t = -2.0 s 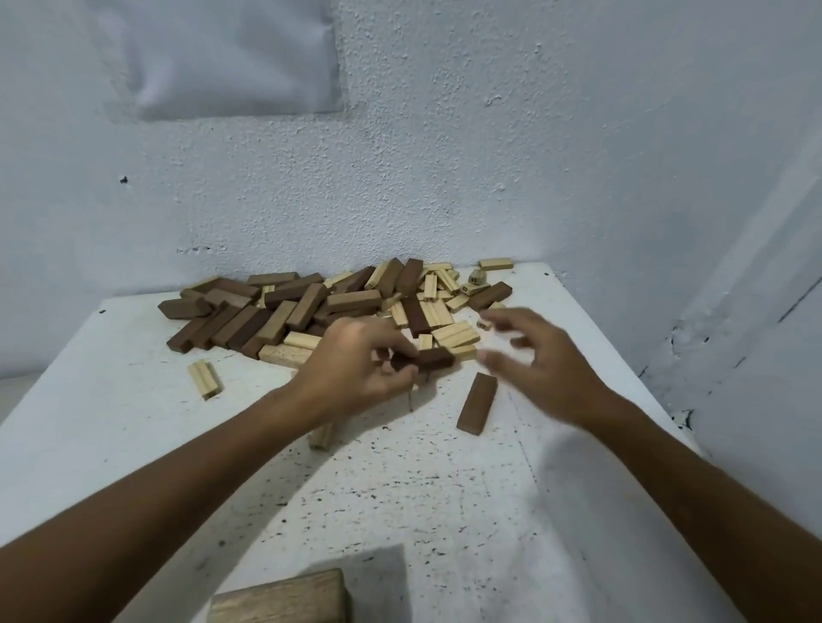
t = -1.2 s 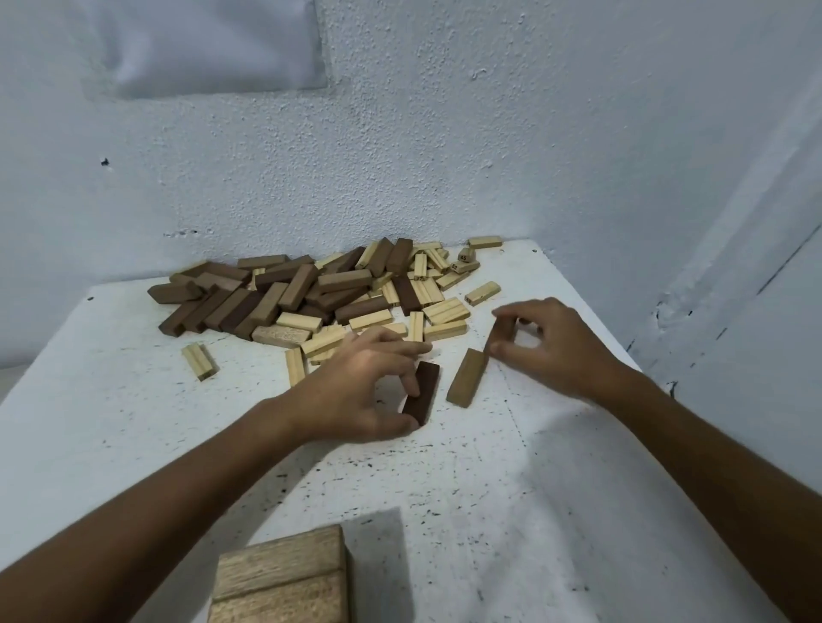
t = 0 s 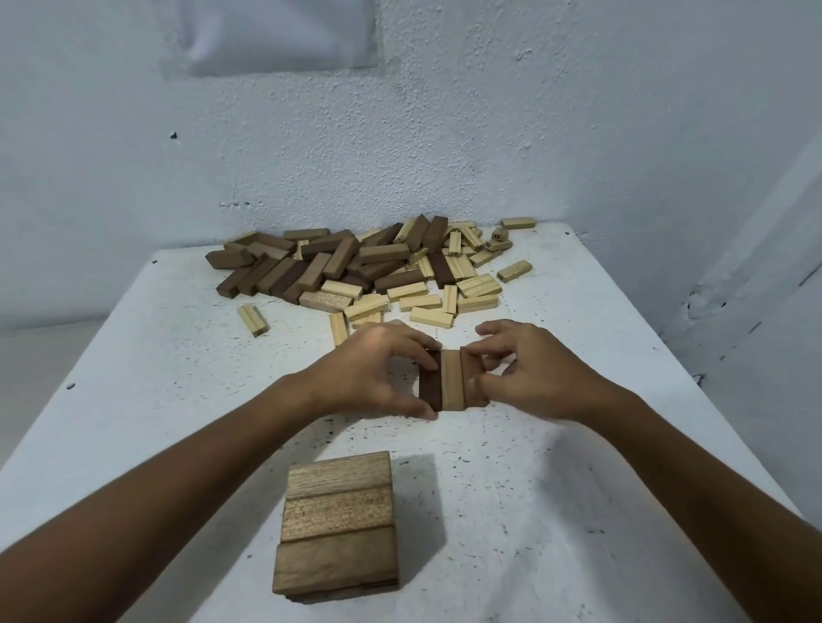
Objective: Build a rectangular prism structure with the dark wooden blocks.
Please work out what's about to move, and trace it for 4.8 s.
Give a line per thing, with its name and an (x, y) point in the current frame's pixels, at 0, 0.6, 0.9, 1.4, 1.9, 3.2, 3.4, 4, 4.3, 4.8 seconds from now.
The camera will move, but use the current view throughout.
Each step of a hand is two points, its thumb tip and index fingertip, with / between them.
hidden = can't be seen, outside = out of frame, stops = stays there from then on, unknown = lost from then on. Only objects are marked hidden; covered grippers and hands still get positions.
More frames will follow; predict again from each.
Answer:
wooden block tower: (338, 527) (338, 527) (338, 527) (338, 527) (338, 527) (338, 527) (338, 527) (338, 527) (338, 527) (357, 523)
dark brown wooden block: (430, 380) (428, 379) (427, 380) (409, 359) (318, 375) (294, 516) (298, 510) (290, 524) (289, 531) (301, 503)
tan wooden block: (452, 380) (450, 382) (449, 382) (431, 361) (353, 378) (335, 514) (336, 509) (330, 525) (331, 525) (341, 498)
reddish brown wooden block: (474, 378) (472, 382) (472, 381) (455, 360) (384, 376) (370, 514) (373, 508) (369, 522) (369, 525) (379, 491)
left hand: (441, 414)/(440, 368) (443, 411)/(448, 343) (444, 416)/(447, 330) (431, 393)/(433, 310) (348, 434)/(347, 311) (325, 586)/(333, 433) (328, 577)/(331, 432) (324, 594)/(332, 431) (287, 614)/(295, 414) (336, 616)/(280, 417)
right hand: (471, 376)/(461, 338) (466, 405)/(458, 346) (466, 415)/(459, 327) (450, 397)/(441, 306) (381, 421)/(362, 303) (368, 559)/(338, 418) (370, 562)/(342, 418) (355, 571)/(334, 422) (380, 565)/(362, 400) outside/(401, 414)

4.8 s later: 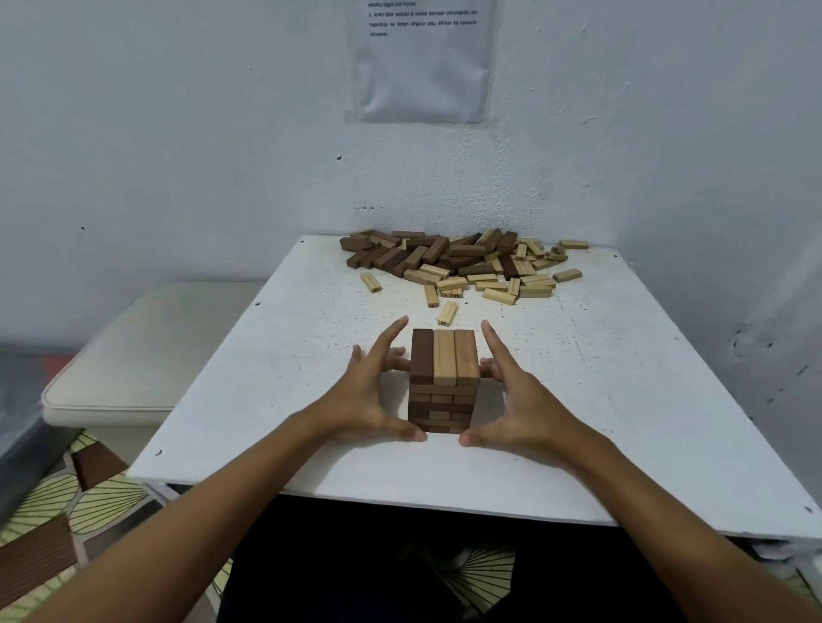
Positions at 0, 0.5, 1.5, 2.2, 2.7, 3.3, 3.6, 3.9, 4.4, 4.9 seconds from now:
wooden block tower: (443, 393) (443, 393) (296, 386) (265, 391) (247, 388) stops
dark brown wooden block: (421, 355) (421, 354) (256, 357) (220, 363) stops
tan wooden block: (444, 356) (444, 355) (280, 351) (245, 356) stops
reddish brown wooden block: (467, 356) (467, 354) (301, 345) (268, 349) stops
left hand: (429, 434)/(408, 315) (426, 431)/(410, 327) (279, 433)/(251, 336) (250, 439)/(211, 358) (234, 501)/(225, 465) (451, 420)/(432, 400) (465, 348)/(448, 336) (440, 270)/(431, 255) (468, 251)/(468, 242) (465, 261)/(464, 255)
right hand: (450, 443)/(485, 315) (452, 433)/(480, 318) (310, 422)/(310, 317) (283, 429)/(274, 322) (342, 427)/(353, 340) (534, 414)/(539, 352) (546, 364)/(558, 317) (537, 281)/(551, 250) (485, 251)/(491, 223) (501, 265)/(499, 232)

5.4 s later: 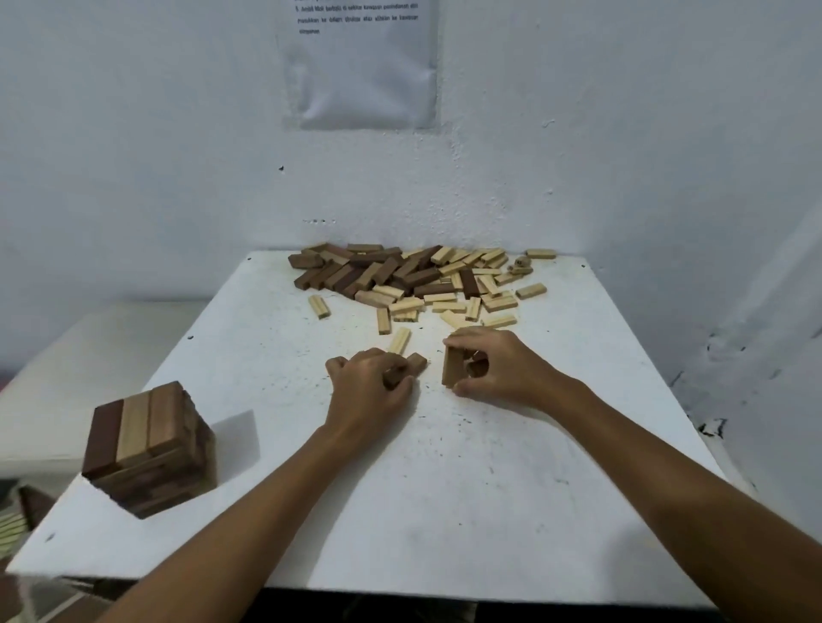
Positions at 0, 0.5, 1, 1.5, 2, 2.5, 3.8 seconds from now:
brown wooden block: (453, 364) (486, 380) (442, 426) (433, 441) (407, 452) stops
medium brown wooden block: (411, 366) (441, 405) (423, 429) (410, 438) (406, 431) stops
medium brown wooden block: (338, 369) (421, 406) (403, 432) (390, 443) (401, 414) stops
left hand: (403, 374)/(415, 372) (446, 432)/(440, 377) (429, 458)/(423, 401) (412, 464)/(412, 425) (401, 465)/(414, 379) (337, 374)/(356, 354) (388, 464)/(383, 376)
right hand: (454, 388)/(444, 338) (483, 395)/(479, 354) (441, 449)/(430, 397) (451, 436)/(428, 414) (419, 465)/(424, 452) (442, 362)/(447, 341) (416, 470)/(422, 363)

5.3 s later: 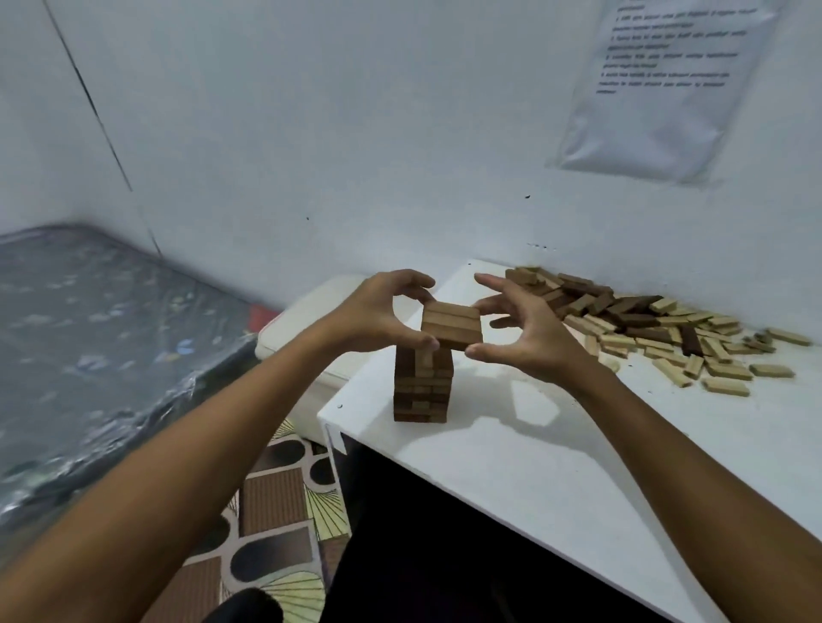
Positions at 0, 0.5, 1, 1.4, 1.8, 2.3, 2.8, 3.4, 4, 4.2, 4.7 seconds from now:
brown wooden block: (451, 338) (425, 349) stops
medium brown wooden block: (452, 322) (425, 335) stops
medium brown wooden block: (452, 310) (425, 324) stops
pile of loose wooden blocks: (640, 324) (640, 324) (640, 324) (640, 324) (640, 324) (640, 324) (640, 324) (622, 338) (654, 361) (649, 364) (660, 348)
left hand: (442, 343)/(435, 285) (411, 361)/(405, 305) (407, 365)/(406, 313) (416, 357)/(414, 310) (497, 320)/(495, 278) (642, 375)/(635, 337) (591, 293)/(585, 287) (596, 300)/(578, 296) (636, 344)/(616, 322) (630, 365)/(617, 335) (620, 383)/(615, 350)
right hand: (466, 352)/(475, 277) (441, 360)/(440, 291) (439, 366)/(438, 299) (440, 364)/(441, 296) (517, 321)/(517, 290) (681, 389)/(679, 357) (721, 354)/(726, 334) (660, 314)/(673, 311) (665, 391)/(668, 361) (680, 374)/(683, 357) (661, 399)/(641, 377)

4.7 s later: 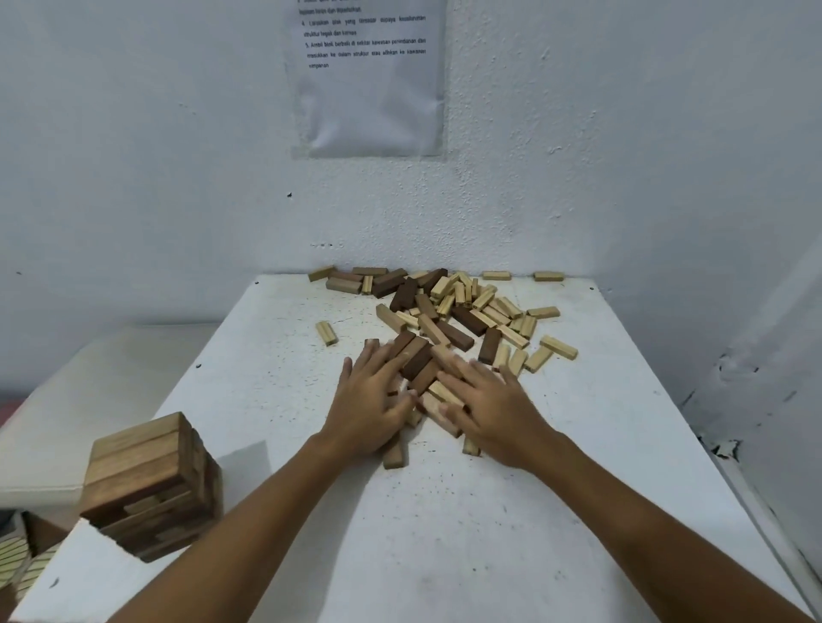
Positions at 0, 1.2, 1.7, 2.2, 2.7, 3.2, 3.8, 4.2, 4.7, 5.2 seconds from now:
light brown wooden block: hidden (395, 466) (395, 463) (368, 493) (349, 521) (348, 526) (346, 530) (350, 523) (260, 400) (83, 454)
dark brown wooden block: hidden (411, 381) (409, 380) (409, 447) (369, 520) (373, 522) (372, 526) (374, 519) (294, 395) (119, 444)
reddish brown wooden block: hidden (429, 380) (429, 383) (431, 449) (395, 514) (398, 514) (397, 519) (399, 511) (324, 388) (155, 429)
left hand: (413, 390)/(407, 350) (400, 446)/(398, 405) (403, 488)/(397, 438) (376, 521)/(375, 469) (362, 574)/(359, 474) (374, 577)/(371, 458) (373, 576)/(372, 475) (375, 573)/(370, 461) (287, 438)/(280, 342) (98, 500)/(115, 394)
right hand: (445, 400)/(436, 369) (399, 390)/(413, 356) (402, 403)/(413, 351) (406, 481)/(408, 398) (382, 551)/(379, 440) (390, 561)/(385, 448) (387, 566)/(383, 456) (390, 562)/(379, 464) (306, 446)/(304, 335) (150, 468)/(126, 376)

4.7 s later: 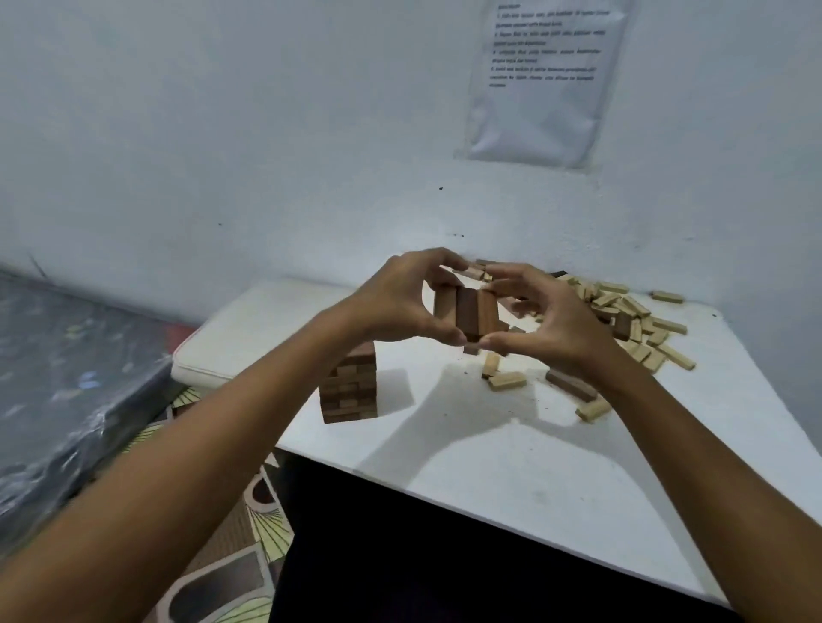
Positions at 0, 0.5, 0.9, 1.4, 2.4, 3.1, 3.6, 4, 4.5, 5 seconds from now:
light brown wooden block: (444, 310) (322, 321) (319, 333) stops
dark brown wooden block: (467, 312) (343, 321) (339, 330) stops
reddish brown wooden block: (488, 313) (364, 317) (360, 327) stops
dark brown wooden block: (470, 335) (470, 335) (470, 335) (470, 335) (470, 335) (470, 335) (470, 335) (475, 325) (463, 334) (452, 342)
pair of dark brown wooden blocks: (501, 334) (501, 334) (501, 334) (501, 334) (501, 334) (501, 334) (501, 334) (501, 334) (501, 334) (480, 335)
left hand: (458, 341)/(461, 274) (344, 342)/(342, 289) (336, 357)/(332, 302) (339, 355)/(335, 303) (340, 356)/(340, 306) (427, 286)/(420, 259) (521, 374)/(523, 336) (517, 348)/(510, 338) (486, 343)/(489, 346) (463, 357)/(468, 343)
right hand: (477, 346)/(484, 269) (358, 342)/(352, 278) (353, 349)/(346, 288) (356, 350)/(349, 289) (355, 351)/(349, 287) (430, 287)/(427, 264) (574, 398)/(570, 370) (587, 378)/(584, 353) (514, 347)/(511, 325) (465, 348)/(479, 314)

